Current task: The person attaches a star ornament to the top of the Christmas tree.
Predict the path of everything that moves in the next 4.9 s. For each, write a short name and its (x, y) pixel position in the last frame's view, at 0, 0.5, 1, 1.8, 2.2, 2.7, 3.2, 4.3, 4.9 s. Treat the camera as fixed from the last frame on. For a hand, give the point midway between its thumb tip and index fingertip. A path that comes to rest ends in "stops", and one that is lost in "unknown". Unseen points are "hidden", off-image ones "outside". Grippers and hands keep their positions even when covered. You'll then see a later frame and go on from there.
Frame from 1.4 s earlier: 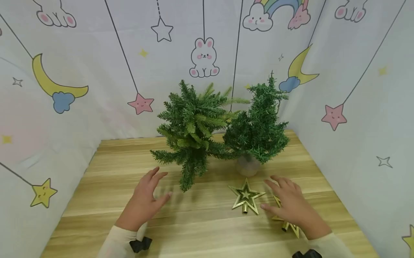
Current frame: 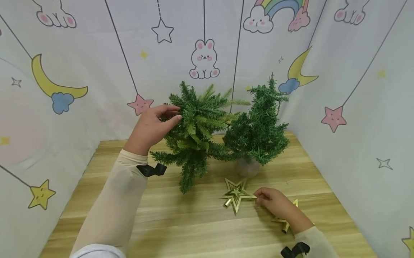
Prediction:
gold star tree topper: (236, 193) (233, 193) (232, 191) (258, 124) (216, 66) (191, 60) (185, 71) (180, 70) (178, 70)
left hand: (178, 114) (179, 116) (178, 117) (177, 105) (183, 92) (185, 94) (187, 100) (186, 104) (184, 114)
right hand: (250, 197) (232, 196) (237, 194) (269, 130) (228, 72) (201, 62) (192, 66) (191, 60) (266, 84)

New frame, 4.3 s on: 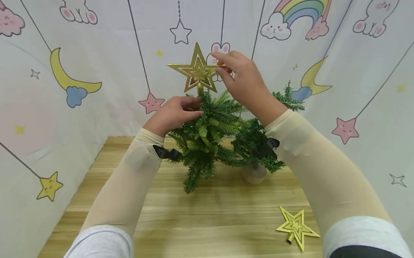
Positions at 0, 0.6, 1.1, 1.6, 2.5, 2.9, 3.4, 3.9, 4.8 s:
gold star tree topper: (296, 226) (296, 226) (296, 226) (298, 227) (294, 224) (302, 207) (347, 145) (338, 53) (297, 62)
left hand: (201, 106) (200, 116) (256, 144) (276, 121) (271, 130) (270, 130) (270, 131) stops
right hand: (211, 63) (288, 91) (300, 188) (298, 217) (296, 228) (307, 210) (350, 144) (343, 54) (300, 61)

